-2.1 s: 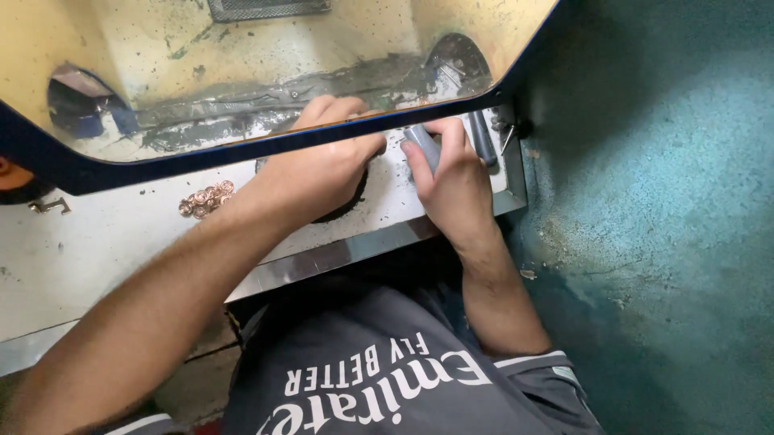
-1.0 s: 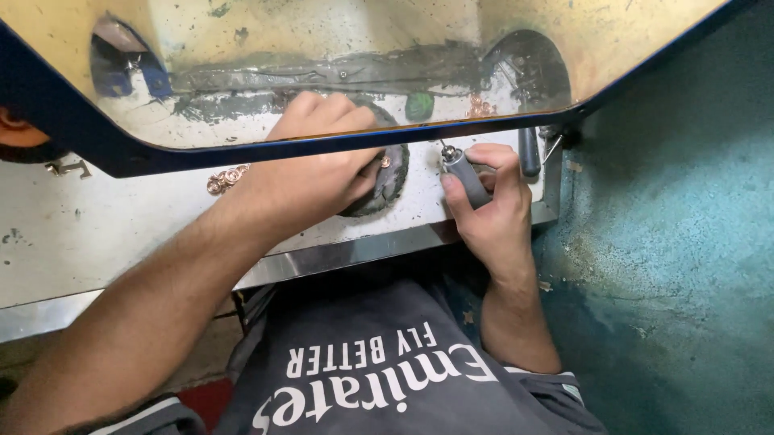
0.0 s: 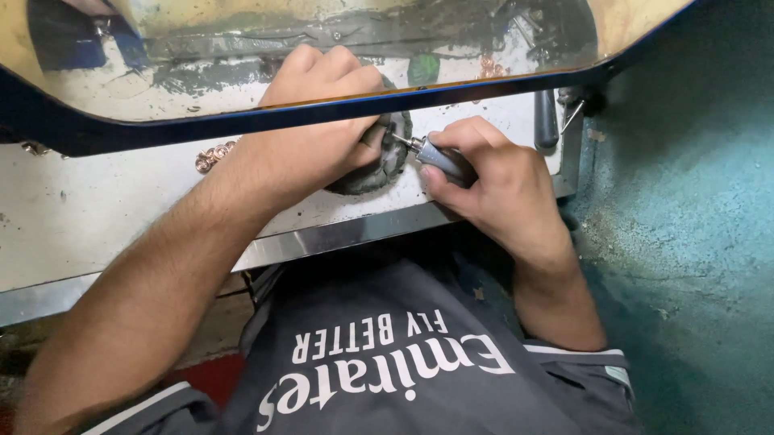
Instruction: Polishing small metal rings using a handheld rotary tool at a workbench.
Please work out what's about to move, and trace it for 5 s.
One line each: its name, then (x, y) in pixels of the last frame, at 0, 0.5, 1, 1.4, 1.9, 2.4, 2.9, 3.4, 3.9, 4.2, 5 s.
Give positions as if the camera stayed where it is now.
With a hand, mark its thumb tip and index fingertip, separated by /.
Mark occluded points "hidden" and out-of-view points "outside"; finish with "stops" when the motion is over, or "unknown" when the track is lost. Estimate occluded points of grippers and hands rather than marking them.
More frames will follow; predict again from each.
left hand: (377, 119)/(369, 110) (375, 121)/(366, 110) (376, 129)/(370, 113) (374, 122)/(373, 111) (371, 120)/(364, 120) (369, 123)/(370, 110) (369, 121)/(366, 112) (371, 121)/(359, 117) (367, 115)/(356, 128) (376, 119)/(369, 116) (373, 119)/(364, 117)
right hand: (428, 171)/(438, 137) (427, 173)/(439, 142) (419, 173)/(433, 142) (423, 175)/(436, 147) (424, 169)/(435, 138) (428, 166)/(438, 137) (427, 163)/(435, 132) (434, 160)/(451, 133) (415, 169)/(435, 143) (413, 175)/(430, 146) (418, 175)/(437, 146)

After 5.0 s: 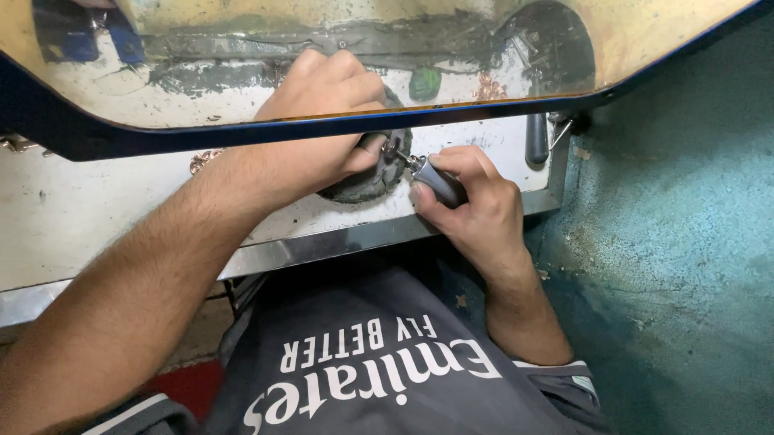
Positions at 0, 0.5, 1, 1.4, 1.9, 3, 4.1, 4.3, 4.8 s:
gray handheld rotary tool: (435, 181) (435, 181) (485, 181) (491, 174) (490, 173) (560, 176) (473, 141) (472, 140) (484, 163)
small copper-colored ring: (386, 147) (389, 145) (385, 146) (387, 148) (243, 158) hidden hidden hidden hidden
left hand: (375, 130)/(367, 128) (380, 136)/(373, 121) (362, 127)/(371, 125) (370, 133)/(377, 120) (231, 153)/(236, 147) (486, 84)/(479, 106) (422, 154)/(413, 104) (425, 147)/(414, 102) (354, 119)/(364, 92)
right hand: (418, 186)/(438, 160) (415, 186)/(436, 160) (470, 181)/(495, 163) (486, 176)/(505, 162) (487, 175)/(508, 162) (579, 170)/(575, 152) (455, 136)/(479, 125) (454, 137)/(476, 122) (471, 163)/(492, 143)

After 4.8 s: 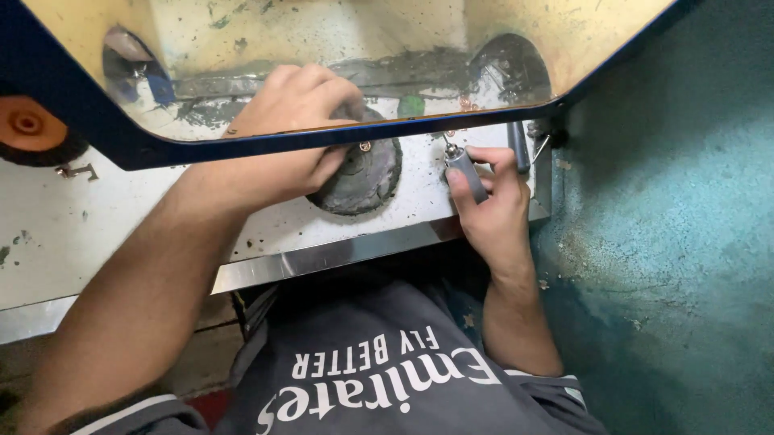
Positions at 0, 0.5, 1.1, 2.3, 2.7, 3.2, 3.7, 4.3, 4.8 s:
gray handheld rotary tool: (466, 173) (466, 172) (465, 174) (438, 186) (425, 185) stops
small copper-colored ring: (364, 146) (368, 152) (373, 158) stops
left hand: (346, 139)/(354, 116) (360, 123)/(364, 129) (375, 178)/(361, 141) (367, 135)/(357, 145) (367, 134)/(356, 142) (362, 133)/(355, 142) (358, 142)/(357, 147) (365, 138)/(359, 144) (362, 148)/(364, 140)
right hand: (454, 173)/(472, 155) (455, 172)/(474, 153) (452, 174)/(470, 154) (425, 191)/(440, 169) (410, 190)/(424, 160) stops

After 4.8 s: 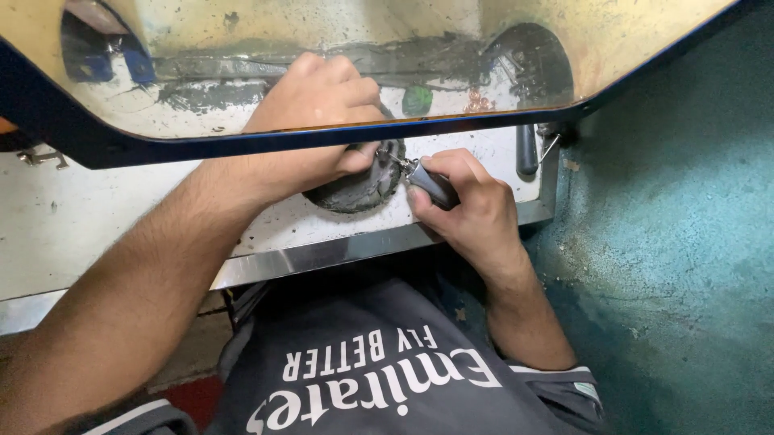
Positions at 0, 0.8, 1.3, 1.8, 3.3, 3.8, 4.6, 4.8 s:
gray handheld rotary tool: (431, 185) (436, 172) (445, 158) (438, 159) (443, 174) (429, 181) stops
left hand: (364, 141)/(366, 133) (375, 137)/(365, 135) (374, 131)/(363, 139) (377, 131)/(367, 135) (366, 137)/(366, 133) stops
right hand: (416, 192)/(426, 160) (421, 178)/(429, 157) (433, 164)/(448, 139) (423, 165)/(430, 143) (422, 180)/(447, 157) (410, 182)/(433, 161) (416, 189)/(439, 166) (413, 188)/(434, 163)

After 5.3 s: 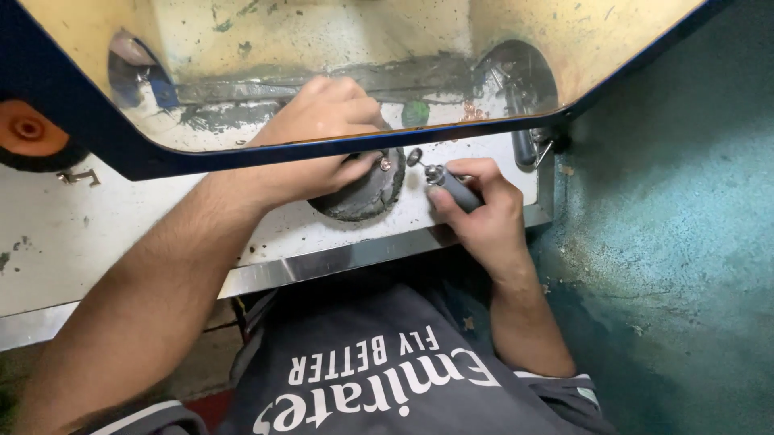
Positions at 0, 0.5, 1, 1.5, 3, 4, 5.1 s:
gray handheld rotary tool: (452, 187) (480, 193) (482, 195) (522, 189) (493, 192) (465, 167) (437, 194)
small copper-colored ring: (385, 164) (388, 166) (257, 182) hidden hidden hidden hidden
left hand: (380, 146)/(375, 140) (370, 148)/(376, 148) (239, 185)/(243, 176) (424, 152)/(427, 144) (369, 169)/(373, 161) (413, 121)/(409, 101) (374, 142)/(364, 150)
right hand: (435, 193)/(454, 170) (461, 192)/(483, 178) (463, 191)/(484, 176) (527, 184)/(533, 172) (477, 191)/(500, 168) (452, 172)/(472, 145) (420, 200)/(437, 171)

